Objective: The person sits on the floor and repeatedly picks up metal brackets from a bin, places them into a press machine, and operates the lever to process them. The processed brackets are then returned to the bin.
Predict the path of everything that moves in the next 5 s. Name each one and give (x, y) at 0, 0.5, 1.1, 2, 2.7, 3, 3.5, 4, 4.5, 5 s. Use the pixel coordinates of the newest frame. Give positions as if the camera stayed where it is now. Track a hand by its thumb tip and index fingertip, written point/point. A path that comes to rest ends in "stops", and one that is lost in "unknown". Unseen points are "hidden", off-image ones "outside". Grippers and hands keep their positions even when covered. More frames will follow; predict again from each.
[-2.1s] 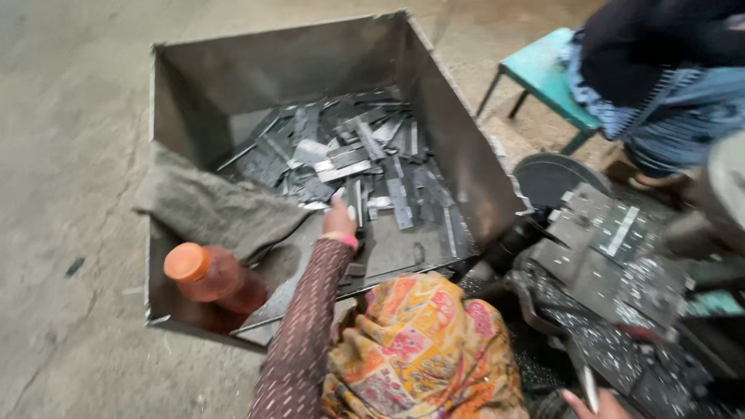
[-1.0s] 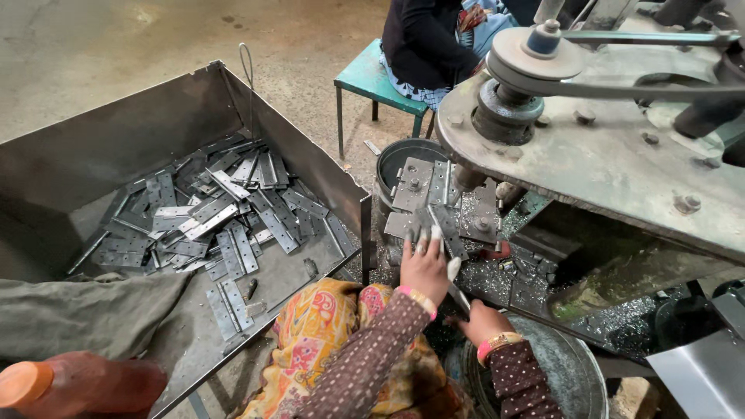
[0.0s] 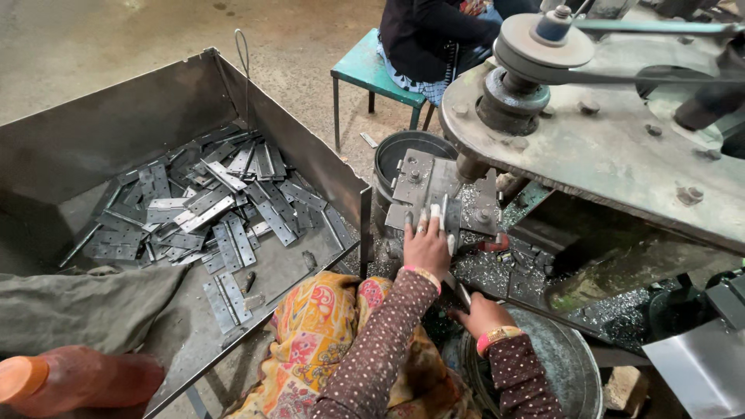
steel hinge bracket: (442, 213) (444, 210) (444, 193) (443, 167) (470, 249) (414, 214) (448, 213) (445, 208) (446, 195) (447, 185)
left hand: (449, 238)/(439, 231) (442, 240)/(434, 228) (443, 225)/(437, 208) (431, 204)/(434, 202) (454, 250)/(451, 238) (443, 220)/(441, 214) (450, 240)/(443, 215) (444, 230)/(437, 216) (439, 226)/(436, 210) (443, 224)/(438, 213)
right hand: (452, 314)/(475, 306) (450, 328)/(471, 320) (451, 320)/(473, 311) (445, 334)/(465, 327) (487, 278)/(513, 270) (478, 281)/(506, 273) (464, 292)/(485, 282) (445, 328)/(468, 315) (451, 327)/(471, 320) (450, 324)/(472, 314)

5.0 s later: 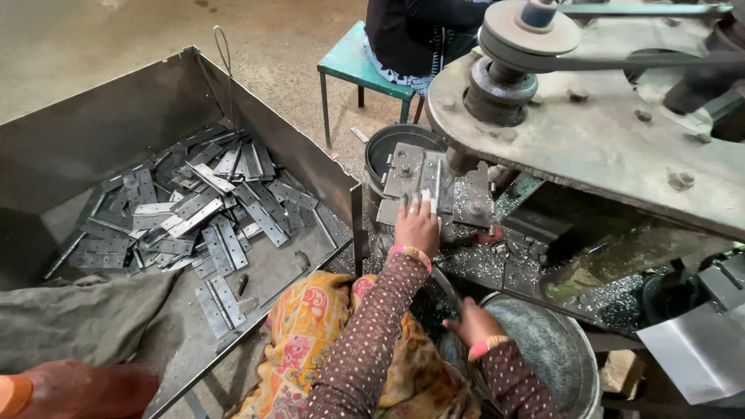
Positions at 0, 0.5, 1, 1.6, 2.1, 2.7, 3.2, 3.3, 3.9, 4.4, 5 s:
steel hinge bracket: (436, 182) (435, 178) (435, 170) (428, 170) (434, 167) stops
steel hinge bracket: hidden hidden hidden hidden hidden (226, 227) (250, 218) (279, 207) (437, 226) (436, 211) (433, 193)
metal machine lever: (449, 291) (446, 288) (446, 292) (445, 283) (452, 298) (473, 286) (470, 293) (466, 291) (455, 286) (453, 286) (452, 281)
left hand: (434, 221)/(429, 210) (431, 218)/(427, 212) (429, 214)/(428, 202) (426, 204)/(422, 194) (430, 214)/(434, 202) (238, 239)/(215, 234) (248, 227)/(233, 209) (278, 217)/(266, 194) (451, 255)/(423, 247) (436, 244)/(431, 236) (435, 222)/(428, 209)
right hand: (445, 320)/(466, 309) (442, 317)/(464, 307) (441, 320)/(458, 312) (444, 316)/(465, 304) (445, 320)/(462, 316) (468, 309)/(490, 303) (466, 317)/(483, 302) (463, 316)/(484, 312) (451, 311)/(473, 306) stops

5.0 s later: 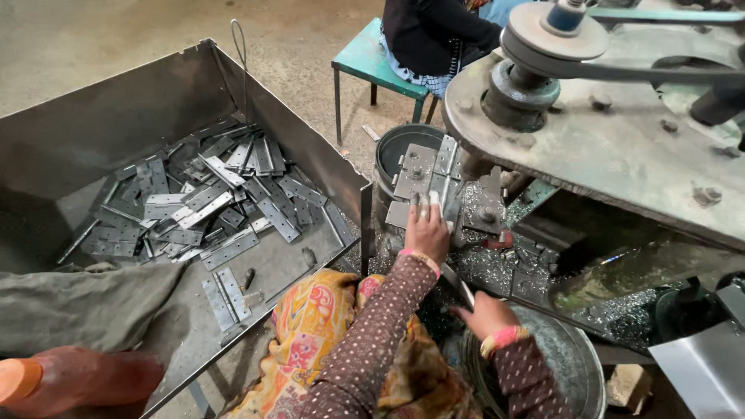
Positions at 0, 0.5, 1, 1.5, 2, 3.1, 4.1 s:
steel hinge bracket: (445, 197) (452, 185) (449, 177) (448, 189) (454, 237) (447, 205) (452, 184)
metal machine lever: (459, 285) (464, 287) (460, 293) (457, 288) (461, 293) (452, 304) (455, 307)
left hand: (444, 226)/(438, 212) (451, 218)/(450, 205) (444, 208)/(442, 208) (442, 226)/(445, 217) (450, 243)/(451, 236) (448, 233)/(437, 228) (449, 213)/(447, 203)
right hand: (457, 311)/(478, 309) (459, 314)/(484, 310) (453, 321)/(478, 318) (464, 299)/(485, 297) (479, 284)/(505, 277) (448, 328)/(467, 315) (450, 331)/(469, 326)

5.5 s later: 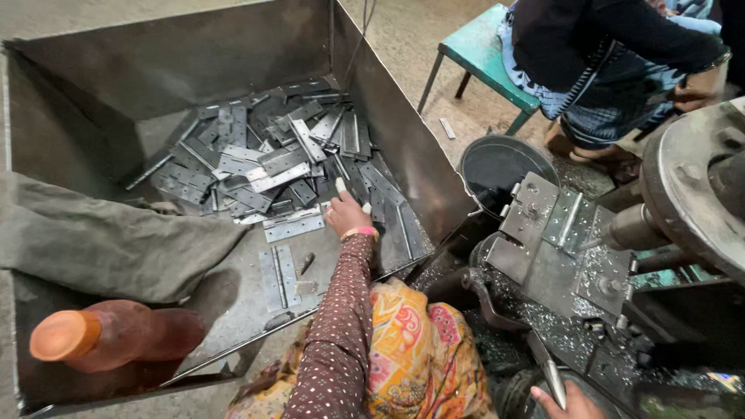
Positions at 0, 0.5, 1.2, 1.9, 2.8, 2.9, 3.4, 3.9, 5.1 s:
steel hinge bracket: (348, 183) (432, 201) (558, 281) (557, 267) (565, 238) (565, 241) (564, 219) (558, 222) (588, 328)
metal machine lever: (545, 361) (539, 359) (539, 351) (530, 354) (517, 361) (528, 361) (523, 351) (518, 360) (565, 370)
left hand: (363, 205)/(346, 196) (430, 214)/(431, 206) (552, 318)/(539, 297) (549, 301)/(544, 275) (544, 287)/(539, 277) (544, 281)/(540, 269) (548, 254)/(543, 247) (540, 254)/(535, 247) (570, 339)/(576, 325)
right hand: (533, 387)/(559, 380) (526, 379)/(551, 388) (523, 377)/(552, 378) (517, 379)/(539, 375) (503, 389)/(520, 393) (511, 387)/(538, 385) (512, 381)/(534, 383) (505, 386)/(527, 387) (601, 372)/(641, 374)

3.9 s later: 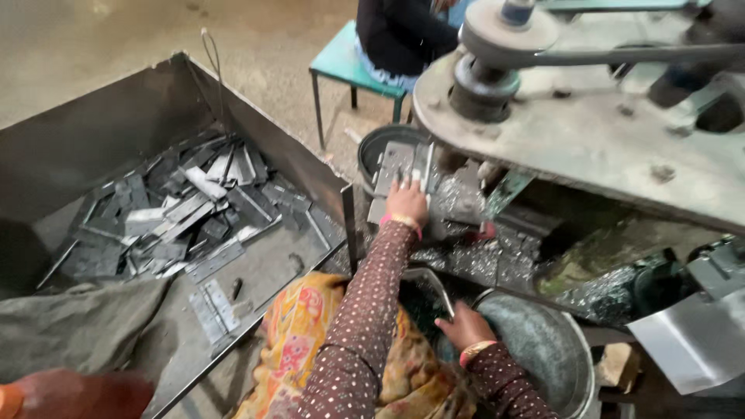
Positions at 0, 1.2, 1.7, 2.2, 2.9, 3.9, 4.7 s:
steel hinge bracket: (426, 168) (451, 239) (425, 207) (430, 207) (430, 196) (433, 173) (428, 163)
metal machine lever: (441, 293) (454, 280) (454, 280) (454, 280) (444, 288) (446, 290) (451, 281)
left hand: (421, 198)/(419, 194) (439, 252)/(440, 239) (419, 216)/(396, 190) (430, 231)/(421, 219) (431, 225)/(422, 210) (430, 217)/(426, 210) (426, 203)/(424, 200)
right hand: (437, 319)/(457, 313) (471, 268)/(501, 258) (470, 274)/(494, 261) (464, 274)/(486, 265) (441, 318)/(459, 302) (441, 319)/(463, 315) (448, 310)/(470, 304)

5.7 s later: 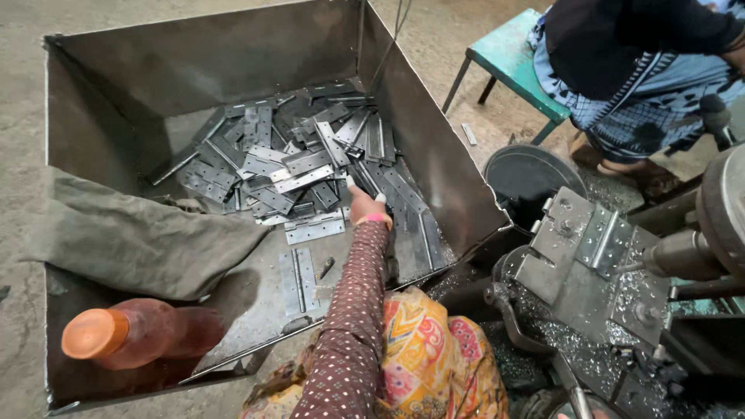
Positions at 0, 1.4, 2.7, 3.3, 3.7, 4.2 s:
steel hinge bracket: (367, 180) (604, 293) (603, 253) (608, 242) (615, 347) (581, 275)
metal machine lever: hidden (563, 379) (550, 382) (564, 385) outside outside
left hand: (381, 196)/(350, 185) (591, 332)/(579, 319) (578, 304)/(574, 290) (580, 279)/(575, 274) (593, 358)/(596, 343) (590, 306)/(584, 289)

